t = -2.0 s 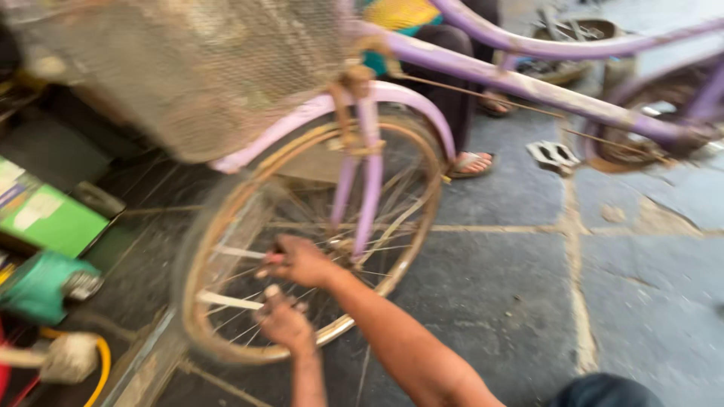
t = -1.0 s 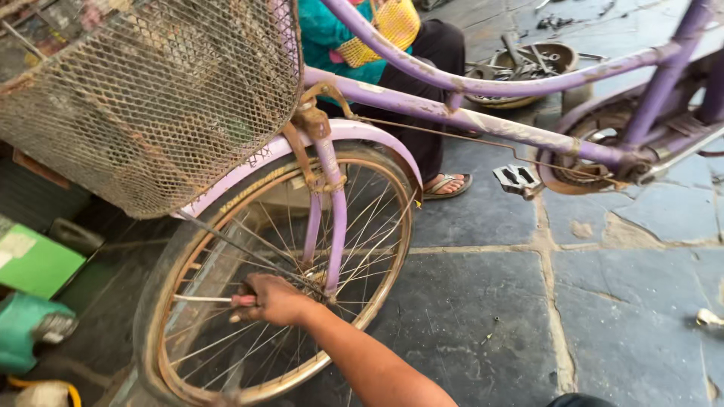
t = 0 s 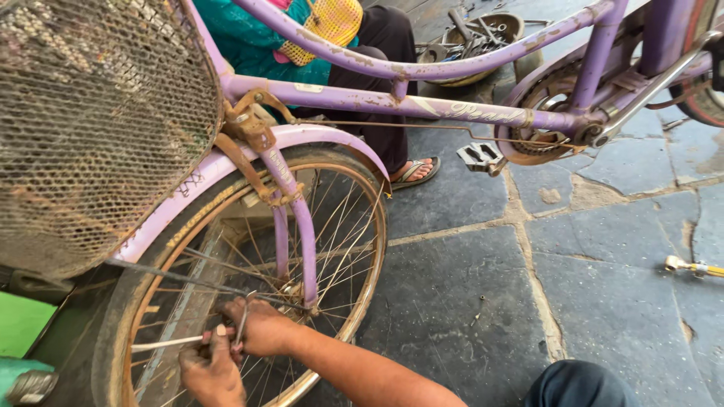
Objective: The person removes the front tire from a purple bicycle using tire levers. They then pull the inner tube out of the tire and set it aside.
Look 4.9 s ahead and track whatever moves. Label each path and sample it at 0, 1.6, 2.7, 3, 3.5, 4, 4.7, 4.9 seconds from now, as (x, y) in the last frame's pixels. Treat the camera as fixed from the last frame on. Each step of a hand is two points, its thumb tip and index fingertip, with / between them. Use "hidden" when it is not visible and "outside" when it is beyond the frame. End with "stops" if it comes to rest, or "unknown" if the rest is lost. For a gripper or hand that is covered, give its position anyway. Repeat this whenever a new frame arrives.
red-handled metal tire lever: (183, 340) (248, 344) (234, 308) (239, 314) (247, 303) (228, 324) (227, 310) (249, 281)
dark-handled metal tire lever: (242, 321) outside (485, 320) (490, 326) (477, 335) (468, 335) (464, 331) (461, 332)
purple bicycle's front wheel with tire: (255, 288) (255, 288) (255, 288) (255, 288) (255, 288) (255, 288) (272, 277) (269, 280)
left hand: (220, 329)/(211, 333) (253, 326)/(239, 330) (261, 305)/(253, 312) (266, 301)/(257, 305) (269, 303)/(236, 307) (263, 316)/(239, 311) (252, 315)/(252, 316) (272, 265)/(277, 265)
right hand: (215, 348)/(212, 306) outside (470, 334)/(475, 336) (471, 337)/(477, 338) (467, 349)/(476, 348) (464, 350)/(476, 347) (454, 346)/(464, 337) (447, 349)/(458, 339)

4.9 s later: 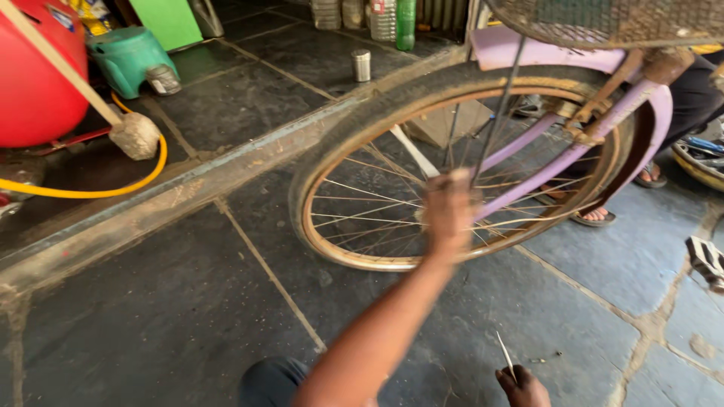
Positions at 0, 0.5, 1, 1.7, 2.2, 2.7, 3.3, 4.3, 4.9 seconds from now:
red-handled metal tire lever: (424, 164) (387, 162) (455, 151) (371, 169) (373, 166) (358, 170) (395, 174) (416, 216) (476, 357)
dark-handled metal tire lever: (508, 360) (508, 359) (507, 364) (501, 372) (497, 375) (489, 382) hidden hidden outside
purple bicycle's front wheel with tire: (455, 181) (454, 178) (455, 185) (456, 183) (450, 180) (437, 190) (426, 188) (446, 182) (437, 193)
left hand: (457, 171)/(455, 173) (401, 186)/(395, 189) (486, 151)/(507, 158) (374, 196)/(362, 193) (369, 194)/(356, 193) (358, 202)/(349, 204) (424, 193)/(425, 204) (378, 104)/(367, 96) (405, 148)/(420, 164)
right hand: (485, 358)/(495, 360) (482, 355)/(493, 360) (481, 360)/(493, 362) (479, 373)/(493, 375) (478, 377)/(492, 379) (480, 386)/(483, 381) (488, 380)/(489, 371) (441, 256)/(433, 234) (475, 372)/(470, 371)

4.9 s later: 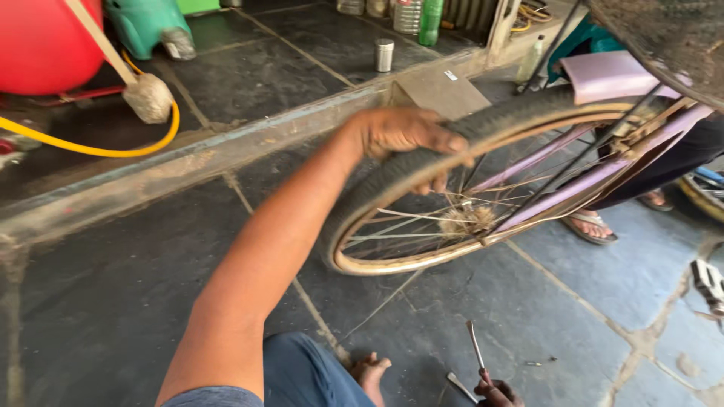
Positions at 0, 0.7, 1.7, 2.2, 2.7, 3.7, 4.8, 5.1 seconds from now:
red-handled metal tire lever: (478, 356) (478, 359) (533, 314) (590, 265) (628, 215) hidden (605, 256) (639, 226)
purple bicycle's front wheel with tire: (475, 192) (467, 212) (482, 224) (482, 225) (514, 231) (502, 251) (527, 226) (522, 240)
left hand: (460, 143)/(464, 161) (380, 214)/(376, 175) (541, 136)/(516, 136) (605, 149)/(579, 169) (659, 160)/(644, 177) (649, 179)/(657, 129) (646, 164)/(654, 150) (669, 171)/(667, 102)
right hand: (477, 370)/(471, 369) (477, 353)/(485, 370) (555, 364)/(551, 337) (651, 335)/(638, 281) (709, 227)/(680, 207) (514, 304)/(520, 281) (647, 315)/(628, 259) (719, 241)/(678, 224)

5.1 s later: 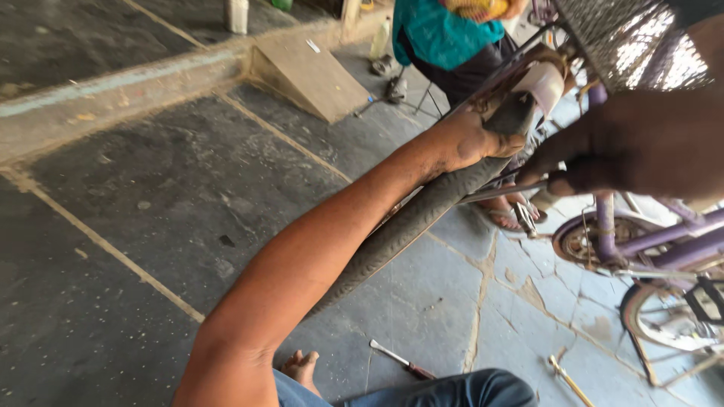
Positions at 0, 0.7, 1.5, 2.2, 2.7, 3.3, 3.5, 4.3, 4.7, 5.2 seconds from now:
red-handled metal tire lever: (515, 189) (462, 228) (434, 230) (474, 260) (471, 237) (433, 165) (422, 170) (405, 200) (377, 200) (384, 221)
purple bicycle's front wheel with tire: (424, 209) (407, 211) (397, 212) (397, 212) (403, 200) (378, 192) (370, 193) (392, 180) (401, 177) (396, 191)
left hand: (526, 145)/(518, 91) (505, 150)/(495, 124) (482, 153)/(465, 152) (474, 179)/(442, 138) (379, 226)/(337, 211) (359, 198)/(320, 191) (357, 192)/(319, 187) (356, 187)/(324, 181) (357, 192)/(322, 173) (327, 207)/(297, 174)
right hand: (565, 194)/(536, 184) (514, 294)/(487, 251) (432, 250)/(429, 237) (485, 288)/(486, 271) (504, 274)/(496, 237) (468, 169)/(471, 160) (451, 181)/(433, 164) (432, 235)/(423, 214) (375, 220)/(374, 209) (406, 246)/(404, 224)

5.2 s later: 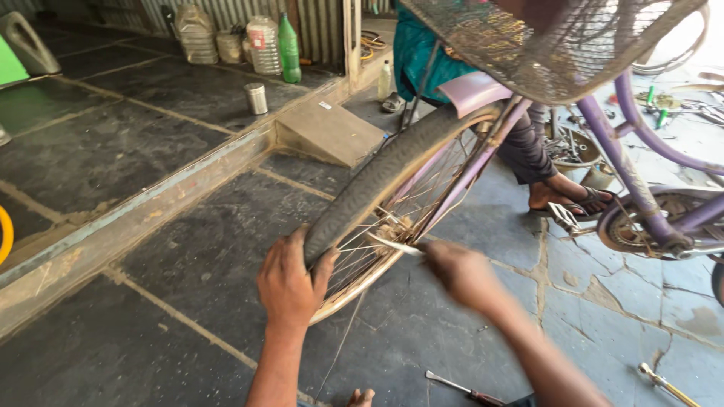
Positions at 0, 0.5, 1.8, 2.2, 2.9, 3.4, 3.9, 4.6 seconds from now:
red-handled metal tire lever: (405, 249) (490, 205) (460, 221) (476, 170) (439, 127) (424, 118) (427, 173) (435, 183)
purple bicycle's front wheel with tire: (396, 220) (392, 220) (396, 212) (392, 212) (374, 220) (373, 217) (376, 218) (384, 220)
left hand: (336, 248)/(305, 225) (303, 276)/(271, 257) (415, 129)/(375, 120) (419, 129)/(378, 123) (407, 136)/(365, 127) (404, 129)/(367, 134) (407, 139)/(363, 132) (368, 171)/(330, 164)
right hand: (432, 269)/(425, 248) (463, 210)/(442, 201) (460, 251)/(462, 245) (510, 198)/(503, 169) (496, 130)/(484, 127) (454, 97)/(463, 90) (423, 205)/(433, 179) (440, 231)/(434, 206)

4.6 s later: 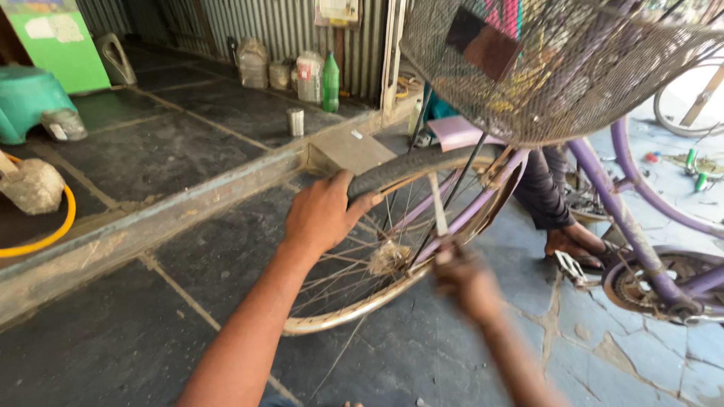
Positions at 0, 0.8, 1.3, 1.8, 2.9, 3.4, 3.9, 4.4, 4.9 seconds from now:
red-handled metal tire lever: (440, 217) (414, 215) (410, 277) (408, 318) (389, 206) (336, 284) (358, 230) (386, 277) (401, 301)
left hand: (378, 198)/(347, 188) (321, 222)/(294, 213) (327, 217)/(305, 212) (338, 213)/(303, 195) (351, 194)/(319, 192) (318, 217)/(293, 204) (295, 245)/(271, 236) (283, 243)/(272, 249) (268, 263)/(250, 252)
right hand: (440, 261)/(438, 238) (443, 235)/(446, 226) (408, 169)/(412, 167) (427, 329)/(424, 316) (413, 221)/(416, 207) (355, 326)/(357, 313) (387, 245)/(368, 223) (329, 230)/(336, 224) (393, 318)/(395, 313)

